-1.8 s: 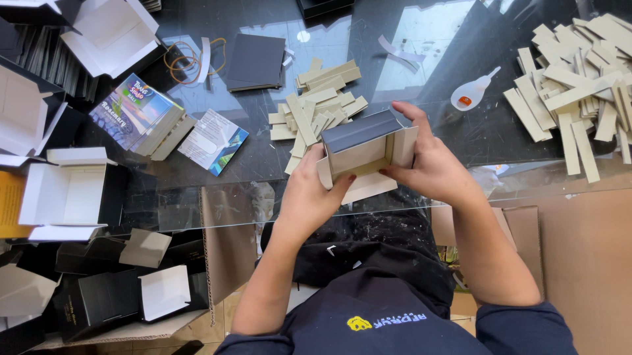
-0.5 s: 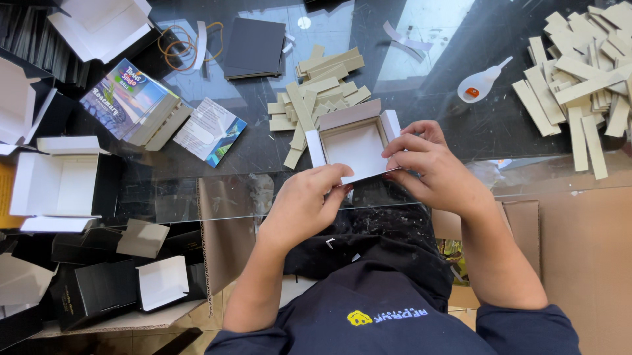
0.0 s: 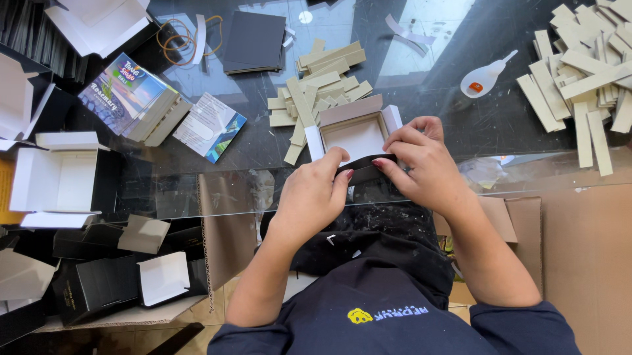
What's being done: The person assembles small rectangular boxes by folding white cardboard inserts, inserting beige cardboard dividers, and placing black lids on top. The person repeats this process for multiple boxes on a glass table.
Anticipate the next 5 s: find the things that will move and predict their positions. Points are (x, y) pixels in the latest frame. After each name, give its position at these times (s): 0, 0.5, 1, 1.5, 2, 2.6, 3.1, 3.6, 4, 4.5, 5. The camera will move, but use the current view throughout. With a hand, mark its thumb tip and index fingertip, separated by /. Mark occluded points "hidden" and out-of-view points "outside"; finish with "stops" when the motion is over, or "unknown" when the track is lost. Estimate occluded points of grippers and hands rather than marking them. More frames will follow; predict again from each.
small black cardboard box with white flaps: (354, 141) (354, 137) (352, 134) (352, 134) (354, 134) (353, 132) (353, 132) (355, 135) (357, 136) (381, 143) (379, 142)
left hand: (344, 174)/(346, 163) (345, 171)/(341, 174) (344, 172)/(340, 172) (343, 173)/(340, 174) (368, 162)/(363, 169) (367, 167)/(370, 170) (366, 167)/(371, 169) (352, 186)/(350, 177) (350, 182)/(352, 183) (362, 192)/(374, 181) (357, 187)/(362, 189)
right hand: (375, 159)/(389, 164) (349, 184)/(351, 156) (349, 184)/(351, 156) (353, 185)/(351, 154) (376, 182)/(379, 153) (375, 178)/(385, 158) (385, 171)/(385, 157) (384, 168)/(384, 156) (384, 167)/(389, 165) (404, 183)/(403, 182) (394, 182)/(400, 185)

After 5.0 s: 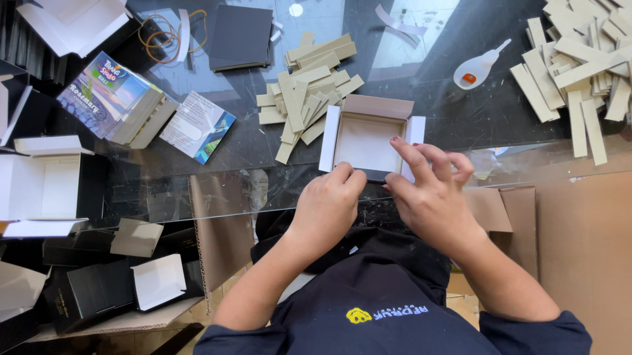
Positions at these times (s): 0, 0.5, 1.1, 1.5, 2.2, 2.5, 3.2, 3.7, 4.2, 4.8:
small black cardboard box with white flaps: (371, 139) (370, 140) (382, 155) (382, 152) (376, 149) (375, 149) (378, 148) (375, 146) (374, 147) (375, 138)
left hand: (351, 186)/(355, 187) (347, 184)/(355, 186) (375, 210)/(366, 199) (370, 205)/(358, 196) (364, 186)/(356, 193) (359, 182)/(362, 170) (358, 179)/(363, 173) (362, 192)/(357, 195) (362, 197)/(361, 192) (371, 171)/(367, 164)
right hand: (387, 179)/(393, 182) (388, 182)/(395, 185) (397, 211)/(403, 172) (413, 186)/(417, 164) (397, 173)/(408, 180) (393, 169)/(401, 166) (391, 183)/(391, 184) (390, 183)/(386, 183) (396, 185)/(404, 170) (393, 180)/(395, 158)

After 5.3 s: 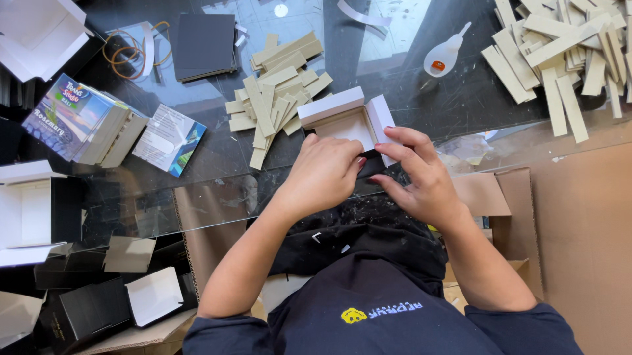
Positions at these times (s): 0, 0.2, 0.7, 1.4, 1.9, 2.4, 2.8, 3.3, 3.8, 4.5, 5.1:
small black cardboard box with white flaps: (349, 130) (350, 131) (350, 130) (349, 137) (345, 139) (344, 138) (339, 146) (347, 156) (345, 156) (343, 150) (345, 150)
left hand: (357, 160)/(355, 169) (361, 164)/(357, 170) (361, 167)/(359, 170) (340, 196)/(342, 181) (335, 195)/(336, 181) (331, 190)/(333, 187) (353, 197)/(353, 190) (340, 207)/(337, 207) (331, 187)/(339, 167) (327, 178)/(332, 169) (337, 191)/(334, 195)
right hand: (373, 174)/(377, 147) (374, 172)/(378, 147) (375, 171)/(376, 167) (365, 176)/(368, 168) (367, 177)/(368, 166) (371, 172)/(372, 166) (364, 182)/(364, 180) (389, 163)/(376, 173) (376, 162)/(363, 157) (366, 175)/(367, 171) (368, 174)/(375, 167)

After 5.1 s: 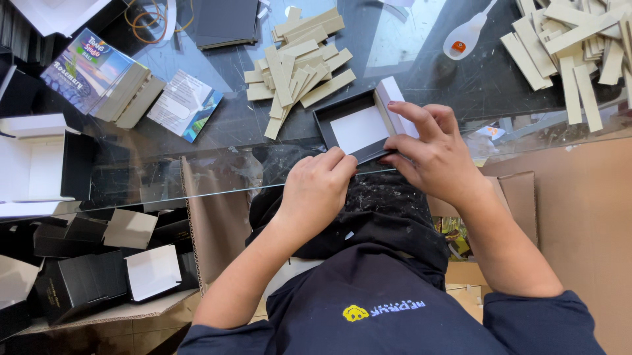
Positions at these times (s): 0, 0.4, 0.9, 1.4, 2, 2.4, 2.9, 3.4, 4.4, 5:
small black cardboard box with white flaps: (361, 125) (368, 142) (360, 138) (358, 134) (361, 129) (362, 128) (362, 130) (362, 142) (358, 149) (360, 148)
white glue bottle with orange label: (463, 38) (463, 38) (463, 38) (463, 38) (463, 38) (463, 38) (463, 38) (463, 38) (378, 141) (397, 136)
left hand: (350, 166)/(347, 171) (373, 194)/(357, 171) (358, 178)/(356, 168) (349, 164)/(354, 153) (355, 168)/(352, 168) (353, 165)/(354, 162) (345, 174)/(357, 164) (363, 195)/(331, 162) (361, 201)/(334, 157) (362, 201)/(333, 159)
right hand: (383, 151)/(390, 144) (385, 188)/(384, 167) (392, 153)/(384, 148) (382, 139)/(381, 122) (383, 158)/(380, 155) (383, 153)/(383, 152) (388, 157)/(386, 152) (462, 103)/(478, 77) (388, 142)/(380, 132) (417, 137)/(408, 128)

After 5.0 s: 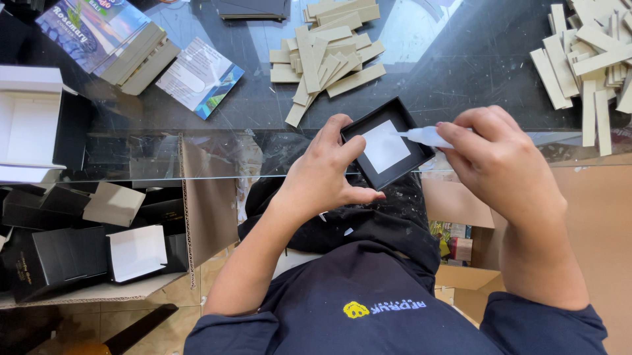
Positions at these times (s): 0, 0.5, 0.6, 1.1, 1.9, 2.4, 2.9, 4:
white glue bottle with orange label: (434, 136) (422, 163) (437, 154) (501, 76) stops
black rectangular card: (253, 8) (253, 8) (253, 8) (253, 8) outside outside (394, 138) (379, 143)
left hand: (380, 199)/(357, 153) (380, 198)/(357, 151) (380, 197)/(357, 151) (378, 200)/(356, 150) (374, 201)/(354, 149) (373, 197)/(351, 147) (370, 196)/(347, 150) (367, 196)/(353, 136)
right hand: (447, 140)/(442, 130) (437, 165)/(429, 158) (444, 160)/(443, 143) (484, 85)/(511, 69) outside outside (421, 131)/(420, 103) (403, 137)/(403, 122)

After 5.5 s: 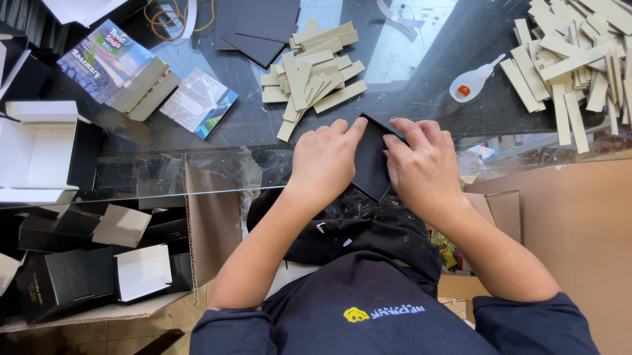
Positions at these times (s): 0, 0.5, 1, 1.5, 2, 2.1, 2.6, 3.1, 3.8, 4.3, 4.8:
small black cardboard box with white flaps: (371, 158) (371, 156) (377, 133) (379, 122) (395, 133) (389, 131) (376, 133) (369, 127) (373, 126) (368, 128) (376, 127)
black rectangular card: (370, 161) (372, 160) (377, 137) (379, 128) (393, 135) (387, 132) (377, 135) (369, 128) (373, 128) (368, 129) (378, 129)
left hand: (344, 146)/(360, 121) (352, 145)/(358, 125) (354, 143)/(350, 137) (365, 142)/(361, 133) (369, 141)/(367, 117) (367, 140)/(368, 126) (361, 143)/(360, 125) (358, 146)/(347, 120) (362, 151)/(362, 117) (360, 154)/(364, 141) (366, 152)/(367, 117)
right hand: (388, 152)/(387, 140) (385, 156)/(390, 144) (387, 134)/(389, 111) (377, 126)/(369, 102) (399, 135)/(416, 117) (389, 139)/(408, 121) (374, 150)/(399, 127) (375, 137)/(381, 115) (378, 140)/(380, 114) (365, 130)/(387, 111) (370, 150)/(397, 142)

